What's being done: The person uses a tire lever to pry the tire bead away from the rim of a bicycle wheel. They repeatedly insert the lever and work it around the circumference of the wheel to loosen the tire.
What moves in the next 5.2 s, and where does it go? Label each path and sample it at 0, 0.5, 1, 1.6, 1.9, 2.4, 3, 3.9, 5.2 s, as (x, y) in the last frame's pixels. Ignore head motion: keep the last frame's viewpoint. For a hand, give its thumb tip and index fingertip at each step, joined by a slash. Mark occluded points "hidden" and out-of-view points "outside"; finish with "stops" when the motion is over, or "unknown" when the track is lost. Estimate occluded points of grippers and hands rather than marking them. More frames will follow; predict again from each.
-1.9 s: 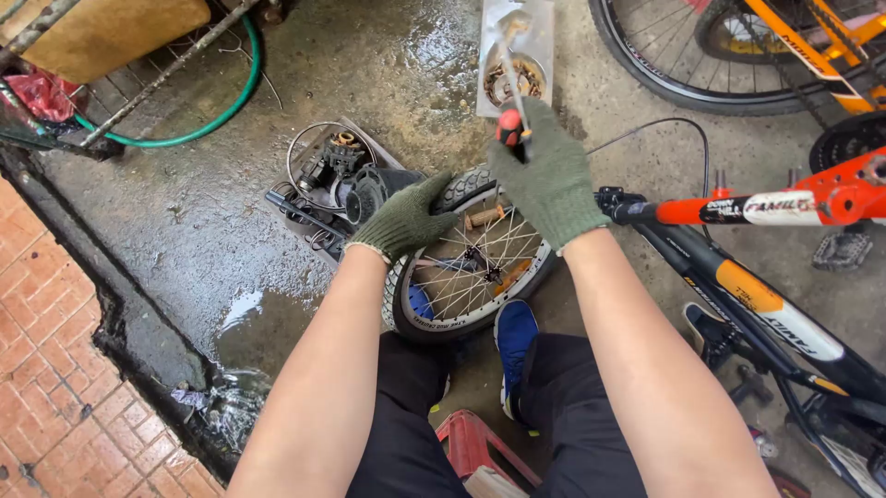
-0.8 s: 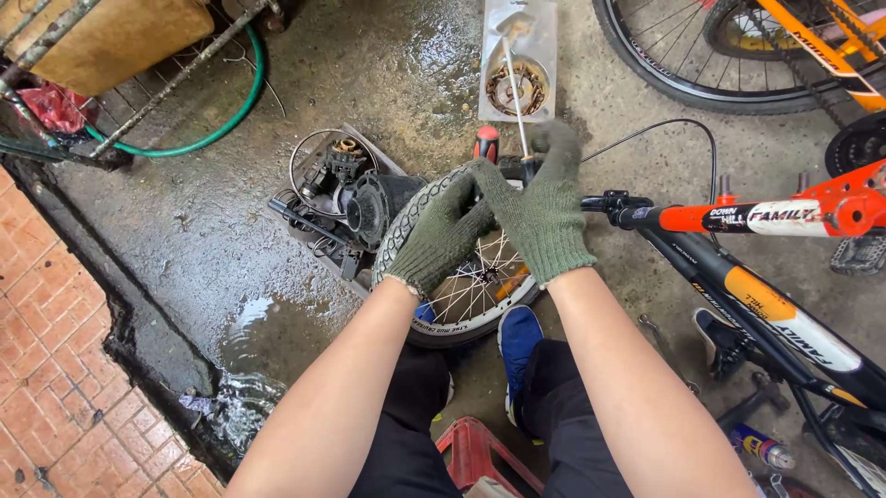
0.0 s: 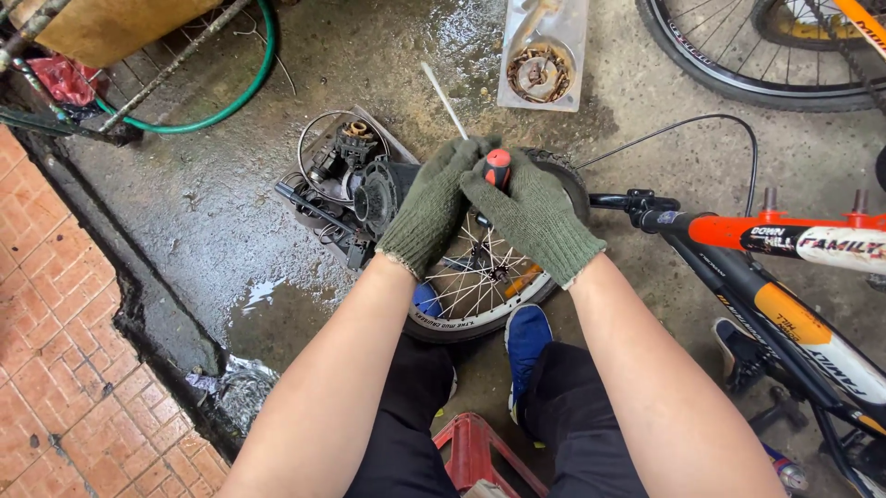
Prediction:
small bicycle wheel with white rim: (487, 249) (483, 251) (482, 254) (487, 264) (483, 263) (471, 263) (472, 279) (490, 283) (500, 276)
red and black screwdriver: (494, 176) (567, 150) (546, 174) (541, 189) (521, 213) (508, 207) (509, 238) (526, 269) (540, 256)
orange and black screwdriver: (458, 129) (435, 143) (461, 173) (479, 195) (477, 194) (454, 188) (461, 225) (478, 226) (492, 224)
left hand: (479, 148)/(482, 143) (469, 182)/(432, 157) (458, 194)/(439, 188) (475, 208)/(461, 204) (481, 211)/(468, 205) (446, 248)/(449, 181) (455, 254)/(453, 222) (482, 263)/(474, 227) (486, 249)/(482, 214)
right hand: (463, 185)/(479, 178) (543, 156)/(560, 136) (551, 185)/(562, 164) (554, 193)/(559, 166) (545, 219)/(557, 212) (519, 212)/(525, 199) (507, 240)/(539, 226) (532, 286)/(569, 290) (547, 254)/(580, 271)

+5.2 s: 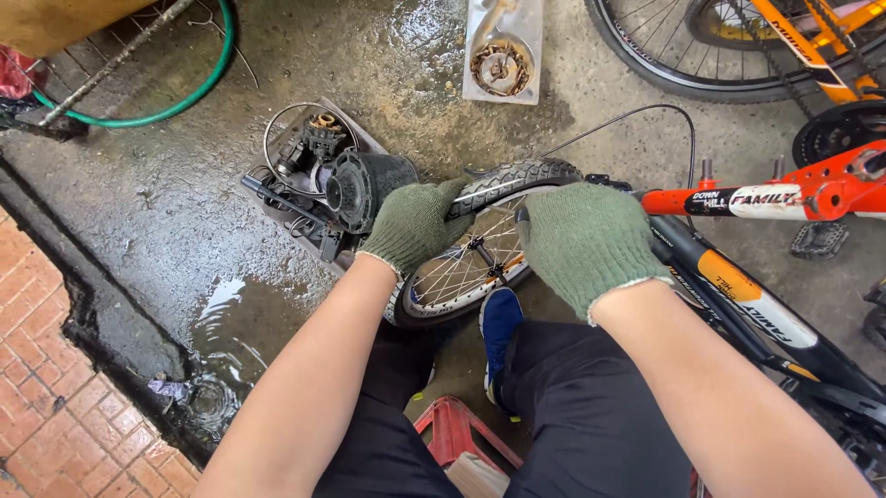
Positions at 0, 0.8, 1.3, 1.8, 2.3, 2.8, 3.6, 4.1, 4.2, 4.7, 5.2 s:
small bicycle wheel with white rim: (479, 243) (473, 250) (490, 241) (494, 239) (491, 240) (498, 245) (489, 238) (495, 230) (493, 232) (496, 223) (501, 225)
red and black screwdriver: (519, 214) (523, 222) (524, 226) (528, 229) (519, 244) (543, 235) (510, 239) (493, 241) (492, 243) (486, 240) (487, 229)
orange and black screwdriver: (471, 195) (469, 200) (483, 199) (482, 191) (477, 188) (487, 200) (474, 187) (467, 169) (465, 171) (470, 171) (474, 172)
left hand: (466, 218)/(461, 186) (476, 217)/(468, 193) (483, 214)/(476, 187) (480, 207)/(470, 187) (478, 203)/(459, 187) (489, 211)/(461, 207) (477, 202)/(457, 194) (475, 186)/(463, 174) (469, 183)/(463, 173) (474, 192)/(475, 154) (476, 190)/(474, 162)
right hand: (525, 212)/(555, 227) (469, 186)/(493, 197) (516, 234)/(548, 243) (526, 237)/(546, 241) (511, 259)/(533, 272) (550, 239)/(576, 240) (496, 226)/(522, 221) (493, 264)/(511, 271) (490, 265)/(510, 271) (473, 259)/(486, 258) (475, 231)/(478, 237)

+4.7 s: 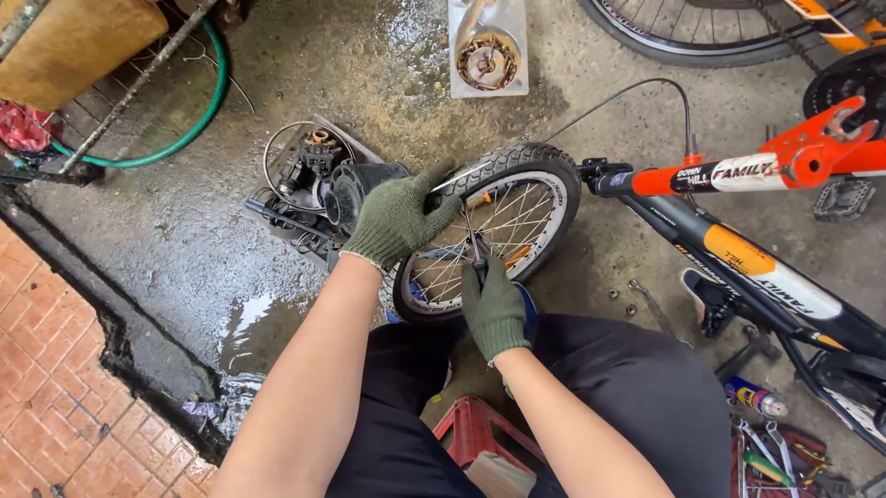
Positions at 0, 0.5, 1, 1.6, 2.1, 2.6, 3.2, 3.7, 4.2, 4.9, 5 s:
small bicycle wheel with white rim: (479, 232) (485, 233) (485, 230) (488, 243) (481, 253) (478, 249) (479, 241) stops
orange and black screwdriver: (446, 184) (451, 184) (447, 179) (472, 188) (488, 202) (603, 260) (526, 251) (515, 242) (517, 238) (531, 230) (537, 220)
left hand: (452, 204)/(449, 166) (455, 201)/(452, 173) (446, 223)/(443, 165) (449, 217)/(452, 176) (480, 226)/(455, 150) (471, 239)/(437, 176) (461, 219)/(429, 171) (467, 224)/(428, 173) (465, 223)/(424, 172) stops
right hand: (466, 270)/(480, 267) (464, 241)/(470, 246) (459, 253)/(478, 250) (452, 188)/(456, 192) (518, 186)/(511, 185) (591, 280)/(581, 287) (523, 268)/(519, 252) (510, 262)/(513, 241) (521, 255)/(516, 234) (532, 243)/(532, 233) (538, 231)/(541, 208)

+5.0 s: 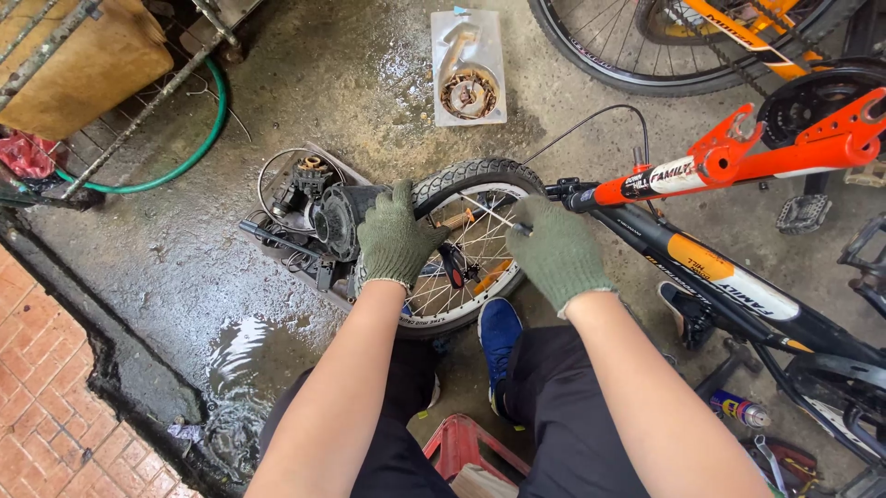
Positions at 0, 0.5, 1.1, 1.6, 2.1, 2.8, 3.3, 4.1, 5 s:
orange and black screwdriver: (515, 225) (516, 176) (537, 151) (527, 138) (513, 126) (494, 202) (493, 209) (485, 213) (484, 209)
right hand: (516, 235)/(519, 215) (500, 188)/(509, 168) (507, 143)/(541, 145) (493, 133)/(530, 137) (488, 116)/(511, 126) (483, 202)/(500, 207) (497, 227)/(509, 227) (488, 218)/(501, 226) (488, 197)/(502, 206)

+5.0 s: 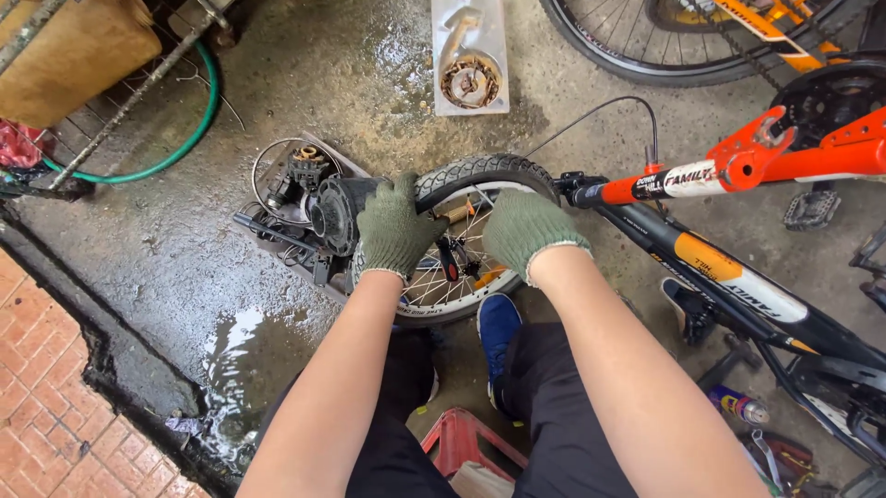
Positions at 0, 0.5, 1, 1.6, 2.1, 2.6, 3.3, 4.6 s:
red and black screwdriver: (446, 253) (446, 251) (446, 254) (435, 250) (433, 245) (439, 244) (416, 249) (422, 242)
orange and black screwdriver: (490, 203) (491, 206) (489, 214) (470, 237) (462, 234) (461, 236) (452, 232) (454, 228)
left hand: (450, 221)/(413, 182) (444, 214)/(414, 179) (448, 216)/(415, 181) (432, 212)/(412, 178) (434, 215)/(410, 174) (432, 222)/(409, 173) (437, 261)/(427, 253) (439, 255)/(442, 248)
right hand: (495, 191)/(509, 200) (495, 224)/(509, 232) (491, 232)/(505, 238) (455, 256)/(464, 255) (426, 248)/(446, 247) (427, 254)/(437, 255) (418, 249)/(430, 248) (445, 244)/(461, 246)

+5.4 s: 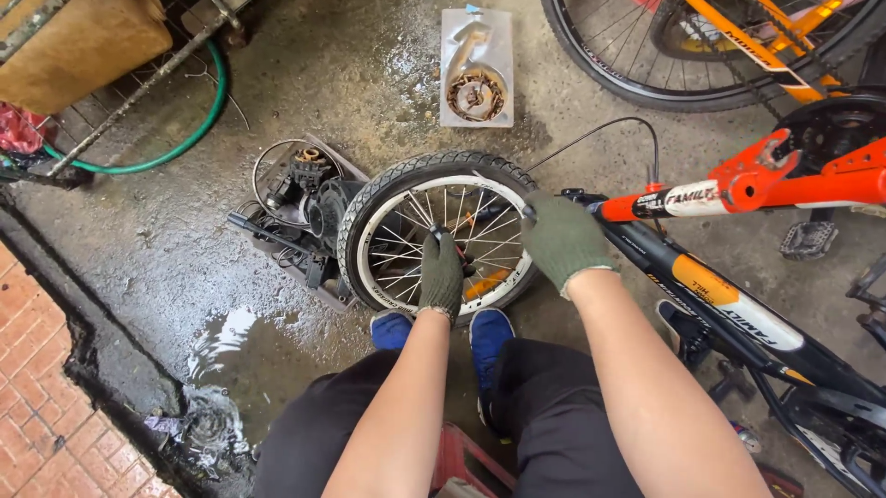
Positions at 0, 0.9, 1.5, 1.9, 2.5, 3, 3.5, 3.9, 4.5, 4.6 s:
orange and black screwdriver: (523, 209) (520, 161) (524, 151) (527, 140) (503, 184) (505, 186) (501, 196) (477, 235) (466, 275) (466, 267)
left hand: (446, 231)/(443, 231) (451, 230)/(449, 229) (450, 234)/(449, 234) (447, 234)/(448, 226) (444, 232)/(439, 230) (445, 228)/(438, 230) (444, 230)/(439, 234) (445, 241)/(431, 236) (426, 241)/(430, 239) (425, 237)/(429, 234)
right hand: (525, 219)/(529, 208) (527, 151)/(546, 169) (527, 148)/(550, 162) (533, 141)/(560, 147) (512, 212)/(533, 207) (506, 211)/(530, 203) (499, 205)/(528, 196) (463, 251)/(478, 254) (477, 264)/(484, 263) (479, 275)/(487, 274)

